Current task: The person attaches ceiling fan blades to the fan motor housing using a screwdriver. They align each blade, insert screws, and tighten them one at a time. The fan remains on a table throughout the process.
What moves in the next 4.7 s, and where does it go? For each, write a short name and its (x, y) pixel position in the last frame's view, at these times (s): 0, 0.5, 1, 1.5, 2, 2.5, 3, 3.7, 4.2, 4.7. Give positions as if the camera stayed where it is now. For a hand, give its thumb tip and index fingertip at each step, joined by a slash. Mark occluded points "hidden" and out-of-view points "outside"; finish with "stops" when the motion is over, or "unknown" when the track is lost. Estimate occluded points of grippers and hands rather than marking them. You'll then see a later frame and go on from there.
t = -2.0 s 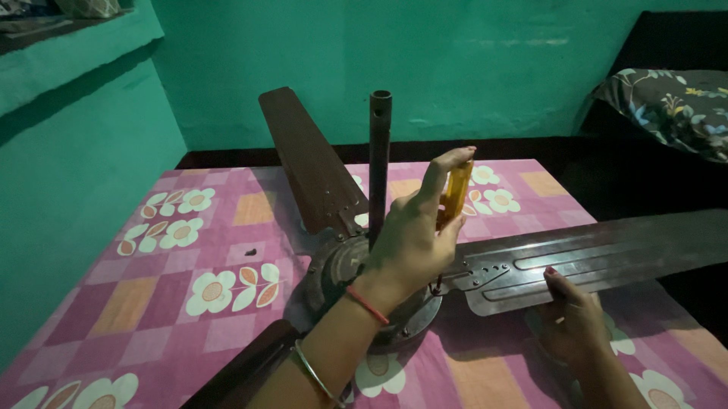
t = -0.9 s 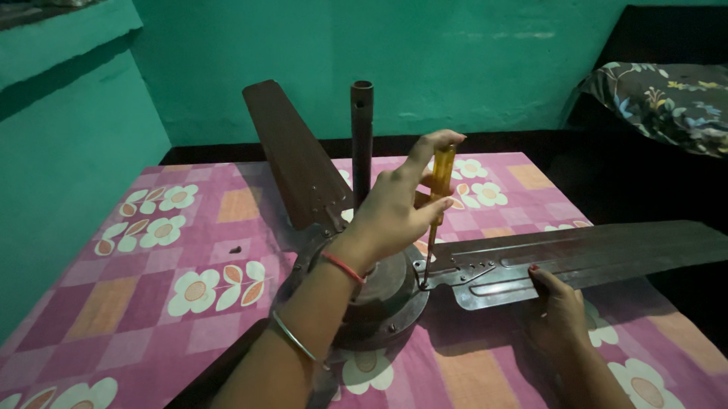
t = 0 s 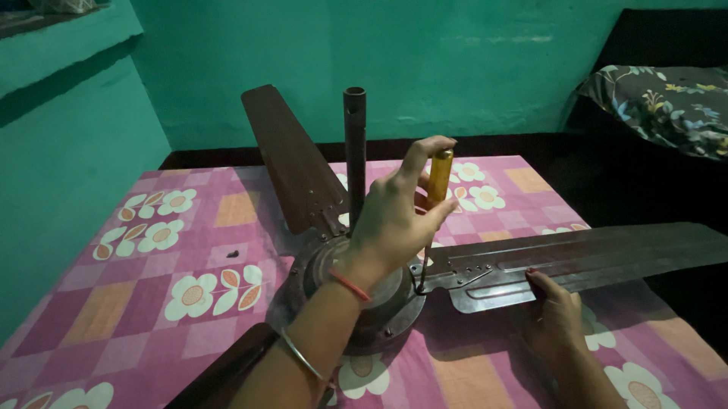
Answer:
left hand: (460, 200)/(452, 141) (468, 191)/(453, 133) (469, 193)/(456, 139) (459, 192)/(453, 134) (458, 182)/(453, 138) (460, 192)/(454, 136) (464, 191)/(454, 125) (459, 194)/(448, 137) (461, 194)/(458, 132) (469, 197)/(458, 133)

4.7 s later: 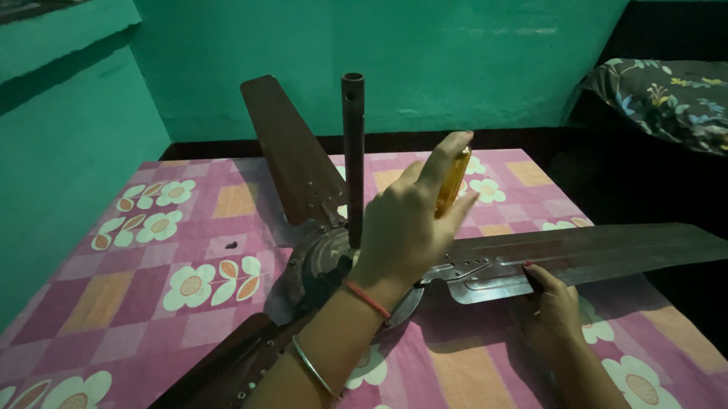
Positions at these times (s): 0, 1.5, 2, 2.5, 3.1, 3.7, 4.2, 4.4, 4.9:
yellow-handled screwdriver: (442, 208) (450, 208) (449, 210) (448, 205) (448, 203) (444, 242) (451, 241) (448, 226) (357, 225)
brown metal fan blade: (581, 256) (583, 260) (587, 261) (585, 258) (585, 257) (583, 259) (576, 267) (574, 266) (527, 275)
left hand: (475, 193)/(464, 127) (470, 185)/(477, 126) (470, 189)/(471, 125) (473, 192)/(473, 130) (480, 186)/(461, 119) (431, 262)/(429, 251) (429, 255)/(432, 249) (436, 243)/(429, 236) (349, 256)/(351, 245)
right hand: (532, 268)/(531, 269) (532, 268)/(528, 269) (537, 267)/(533, 266) (532, 266)/(530, 264) (532, 266)/(529, 268) (532, 268)/(529, 268) (531, 271)/(521, 273) (530, 270)/(518, 274) (403, 309)/(385, 327)

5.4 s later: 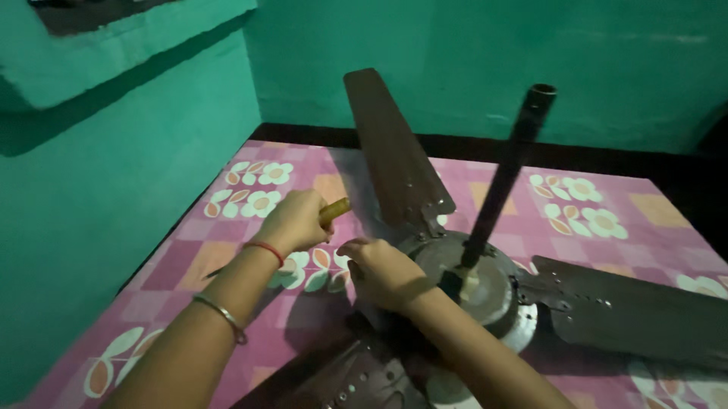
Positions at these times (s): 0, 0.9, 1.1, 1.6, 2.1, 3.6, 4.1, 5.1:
yellow-handled screwdriver: (328, 212) (338, 238) (327, 278) (338, 294) stops
brown metal fan blade: (646, 318) (646, 318) (646, 318) (646, 318) (725, 319) outside (126, 158) (206, 274)
left hand: (329, 234)/(326, 229) (342, 255)/(333, 256) (350, 266)/(342, 253) (487, 293)/(452, 289) (601, 261)/(584, 254) (158, 0)/(166, 10) (87, 159)/(89, 164) (188, 274)/(171, 283)
right hand: (349, 266)/(336, 251) (343, 274)/(348, 266) (375, 292)/(367, 267) (682, 307)/outside (680, 335)/outside (261, 63)/outside (151, 194)/(153, 148) (246, 272)/(255, 273)

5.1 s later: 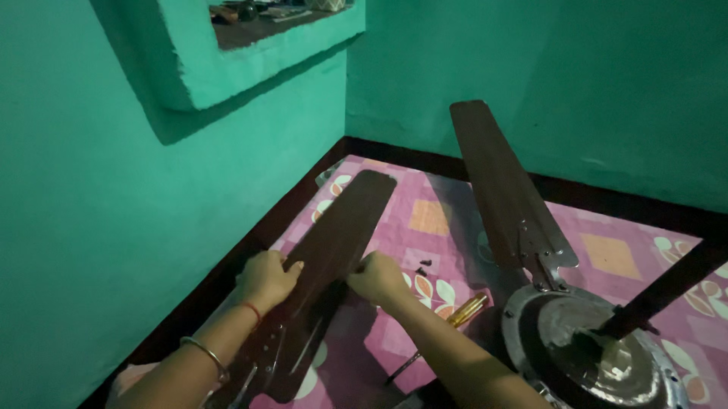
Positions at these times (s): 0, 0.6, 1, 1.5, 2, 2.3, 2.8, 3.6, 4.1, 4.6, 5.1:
ceiling fan motor with downrod and blades: (591, 354) (591, 354) (591, 354) (586, 362) (575, 358) (583, 356) (593, 349) (592, 342) (601, 341) (593, 335) (577, 334)
left hand: (301, 269)/(283, 273) (351, 255)/(330, 210) (442, 233)/(417, 185) (631, 352)/(614, 329) (636, 349)/(621, 321) (632, 357)/(624, 327) (639, 355)/(615, 290) (627, 335)/(612, 282) (633, 336)/(617, 286) (606, 330)/(596, 260) (478, 311)/(474, 290)
right hand: (352, 278)/(358, 281) (358, 268)/(372, 223) (470, 266)/(477, 222) (656, 330)/(651, 308) (648, 335)/(627, 318) (672, 377)/(654, 351) (678, 333)/(646, 321) (654, 325)/(644, 324) (651, 316)/(638, 310) (661, 329)/(634, 323) (707, 342)/(668, 321)

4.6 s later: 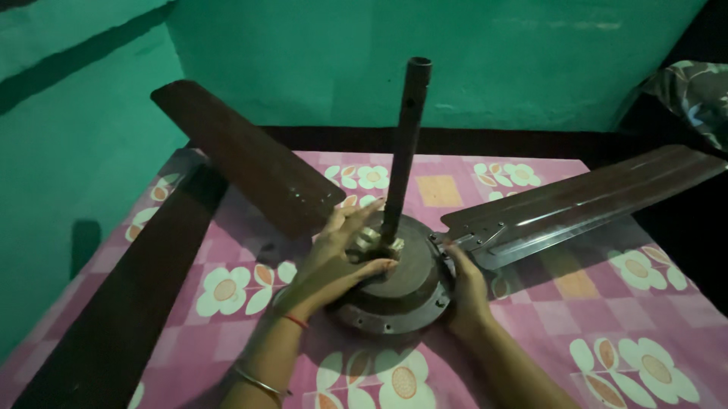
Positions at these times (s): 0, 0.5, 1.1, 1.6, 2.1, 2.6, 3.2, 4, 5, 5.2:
yellow-handled screwdriver: (273, 309) (283, 321) (249, 267) hidden (529, 205) (531, 205) (513, 210) (518, 196) (535, 200) (536, 201)
left hand: (391, 263)/(376, 204) (311, 281)/(309, 262) (254, 240)/(264, 202) (490, 163)/(489, 100) (466, 182)/(471, 108) (482, 189)/(480, 123) (468, 192)/(470, 124) (494, 180)/(492, 114) (501, 173)/(506, 106) (503, 174)/(507, 109)
right hand: (452, 247)/(437, 249) (482, 246)/(458, 239) (473, 246)/(454, 241) (472, 251)/(454, 246) (473, 248)/(449, 245) (467, 246)/(443, 245) (476, 247)/(455, 241) (484, 248)/(475, 240) (483, 244)/(474, 252) (483, 244)/(474, 247)

